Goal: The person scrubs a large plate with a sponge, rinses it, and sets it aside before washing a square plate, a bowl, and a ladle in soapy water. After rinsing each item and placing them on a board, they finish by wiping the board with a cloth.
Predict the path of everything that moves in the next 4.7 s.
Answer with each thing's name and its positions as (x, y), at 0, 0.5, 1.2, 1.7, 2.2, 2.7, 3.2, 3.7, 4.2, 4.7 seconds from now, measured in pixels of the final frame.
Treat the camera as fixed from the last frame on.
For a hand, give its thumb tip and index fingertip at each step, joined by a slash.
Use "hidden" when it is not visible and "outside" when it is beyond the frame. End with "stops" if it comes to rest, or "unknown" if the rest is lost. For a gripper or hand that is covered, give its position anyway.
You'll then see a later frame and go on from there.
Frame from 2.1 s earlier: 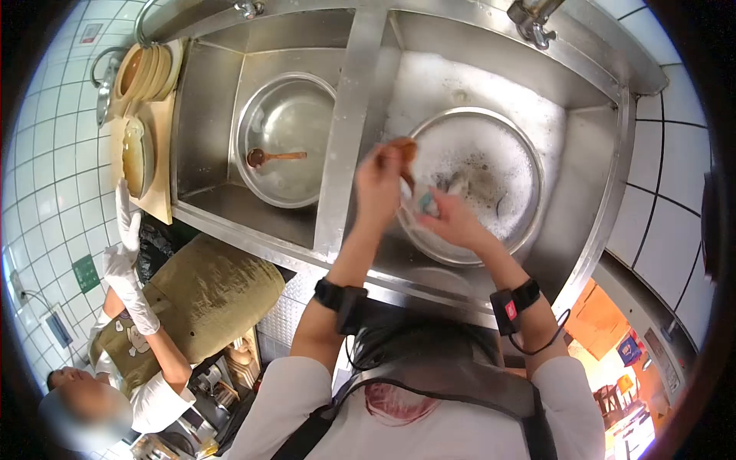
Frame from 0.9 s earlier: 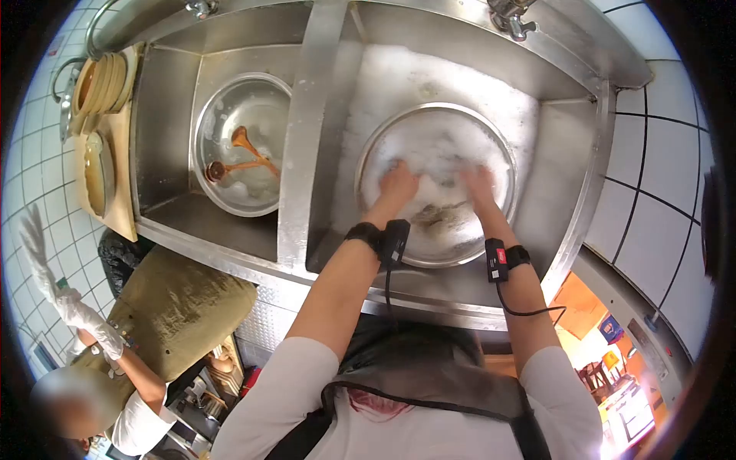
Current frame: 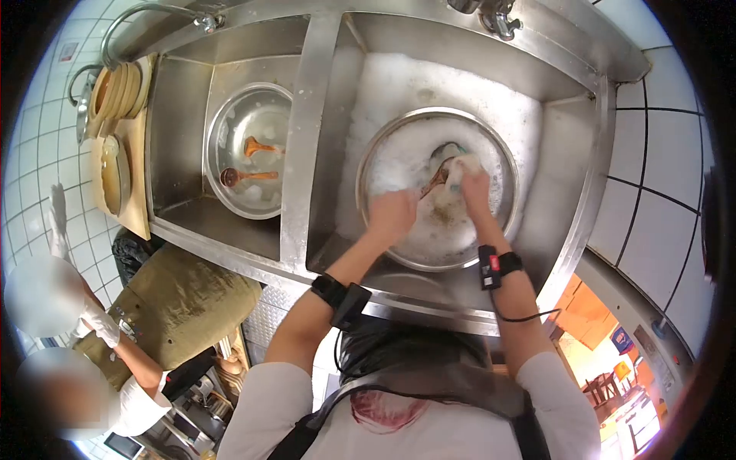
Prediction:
dark wooden ladle: (435, 182) (444, 160) (240, 182) (252, 186) (252, 186) hidden hidden hidden hidden hidden
large yellow floral plate: (114, 175) (114, 175) (114, 175) (114, 176) (133, 200) (226, 178) (421, 211) (425, 207) (443, 191) (444, 206)
white and teal dishcloth: (459, 168) (448, 166) (444, 192) (431, 208) (431, 203) (472, 211) (484, 211) (445, 163) (429, 171) (406, 184)
left hand: (414, 200)/(408, 201) (433, 209)/(435, 211) (223, 179)/(226, 179) (119, 195)/(126, 189) (150, 220)/(152, 216) (203, 274)/(203, 244) (370, 225)/(362, 209) (407, 198)/(396, 189) (403, 204)/(393, 188) (409, 222)/(390, 201)
right hand: (452, 168)/(463, 160) (441, 153)/(444, 160) (434, 199)/(446, 188) (427, 216)/(436, 209) (425, 217)/(437, 204) (468, 218)/(480, 203) (479, 207)/(484, 203) (424, 169)/(432, 154) (472, 210)/(474, 208) (412, 212)/(410, 181)

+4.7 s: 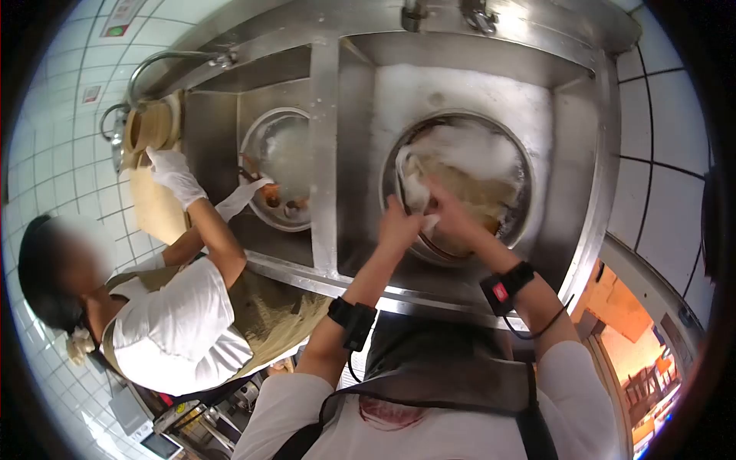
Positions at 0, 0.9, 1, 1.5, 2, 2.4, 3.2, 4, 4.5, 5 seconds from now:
large yellow floral plate: (454, 201) (446, 189) (441, 204) (436, 187) (464, 168) (454, 204) (447, 171) (413, 179) (409, 180) (400, 186)
white and teal dishcloth: (414, 184) (452, 143) (451, 150) (446, 185) (437, 228) (520, 231) hidden (447, 163) (384, 149) (468, 210)
left hand: (421, 219)/(404, 202) (429, 199)/(409, 195) (420, 182)/(408, 191) (420, 199)/(405, 176) (432, 172)/(428, 145) (456, 197)/(477, 187) (460, 170)/(442, 152) (404, 138)/(387, 136) (366, 112)/(385, 129) (401, 157)/(398, 157)
right hand: (423, 210)/(417, 181) (457, 153)/(461, 143) (427, 161)/(430, 150) (491, 182)/(491, 173) (441, 211)/(433, 192) (526, 233)/(527, 216) (452, 185)/(453, 171) (446, 159)/(457, 143) (388, 185)/(380, 163) (475, 209)/(473, 205)

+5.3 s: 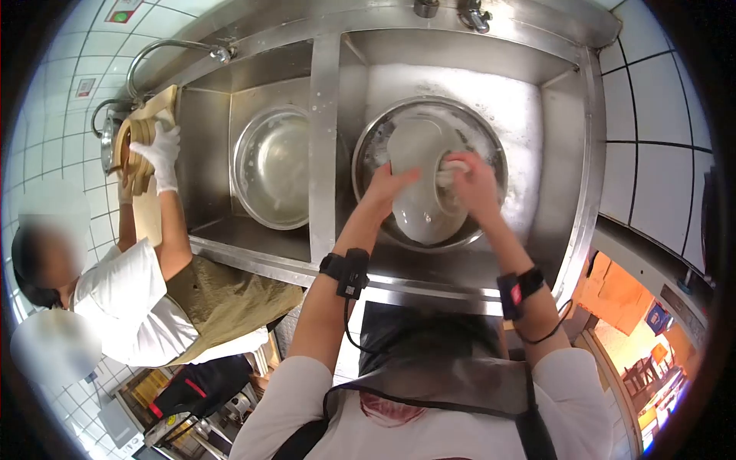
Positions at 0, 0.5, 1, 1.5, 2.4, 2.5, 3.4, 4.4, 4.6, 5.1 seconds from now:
large yellow floral plate: (427, 181) (430, 177) (434, 173) (430, 171) (421, 156) (422, 156) (231, 158) (286, 167) (282, 169) (248, 166)
white and teal dishcloth: (451, 175) (479, 151) (448, 185) (482, 157) hidden hidden hidden (446, 141) stops
left hand: (420, 173)/(415, 165) (415, 157)/(410, 149) (406, 145)/(404, 144) (400, 150)/(401, 150) (369, 166)/(376, 167) (383, 175)/(381, 172) (243, 157)/(261, 160) (258, 183)/(261, 185) (244, 185)/(245, 186) (226, 182)/(224, 179)
right hand: (454, 174)/(448, 163) (472, 148)/(467, 150) (451, 228)/(439, 215) (483, 181)/(484, 155) (470, 134)/(445, 111) (484, 131)/(455, 106) (194, 145)/(176, 139) (319, 146)/(324, 127) (315, 145)/(332, 135) (244, 195)/(240, 177)

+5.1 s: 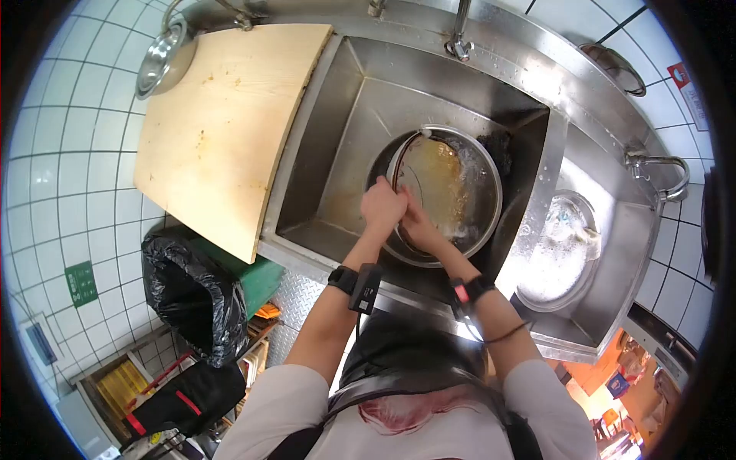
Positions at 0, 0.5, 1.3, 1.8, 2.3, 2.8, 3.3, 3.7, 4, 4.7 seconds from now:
large yellow floral plate: (428, 187) (482, 217) (365, 187) (376, 196) (460, 222) (463, 225) (465, 232) (449, 233) (425, 219) (256, 173)
white and teal dishcloth: (578, 239) (578, 239) (578, 239) (578, 239) (591, 234) (591, 238) (575, 263) (597, 246) (583, 254) (524, 164)
left hand: (396, 195)/(384, 187) (488, 267)/(511, 231) (264, 248)/(244, 218) (312, 175)/(311, 149) (422, 194)/(425, 172) (423, 199)/(424, 179) (429, 204)/(428, 184) (410, 206)/(409, 188) (370, 198)/(370, 175) (225, 235)/(231, 225)
right hand: (397, 216)/(398, 192) (457, 213)/(439, 200) (402, 190)/(401, 181) (424, 228)/(421, 229) (582, 237)/(591, 229) (588, 241)/(580, 244) (586, 260)/(581, 250) (607, 240)/(608, 224) (591, 245)/(586, 241) (549, 159)/(533, 149)

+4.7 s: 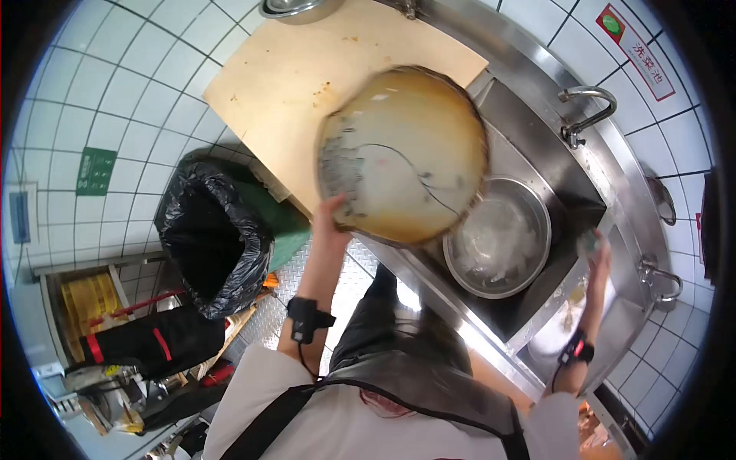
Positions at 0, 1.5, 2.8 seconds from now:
large yellow floral plate: (403, 155) (212, 177) (229, 169)
white and teal dishcloth: (589, 243) (424, 55) (383, 34)
left hand: (341, 197)/(345, 189) (204, 226)/(206, 216) (211, 213)/(215, 206)
right hand: (606, 246)/(596, 235) (436, 60)/(432, 49) (398, 43)/(397, 33)

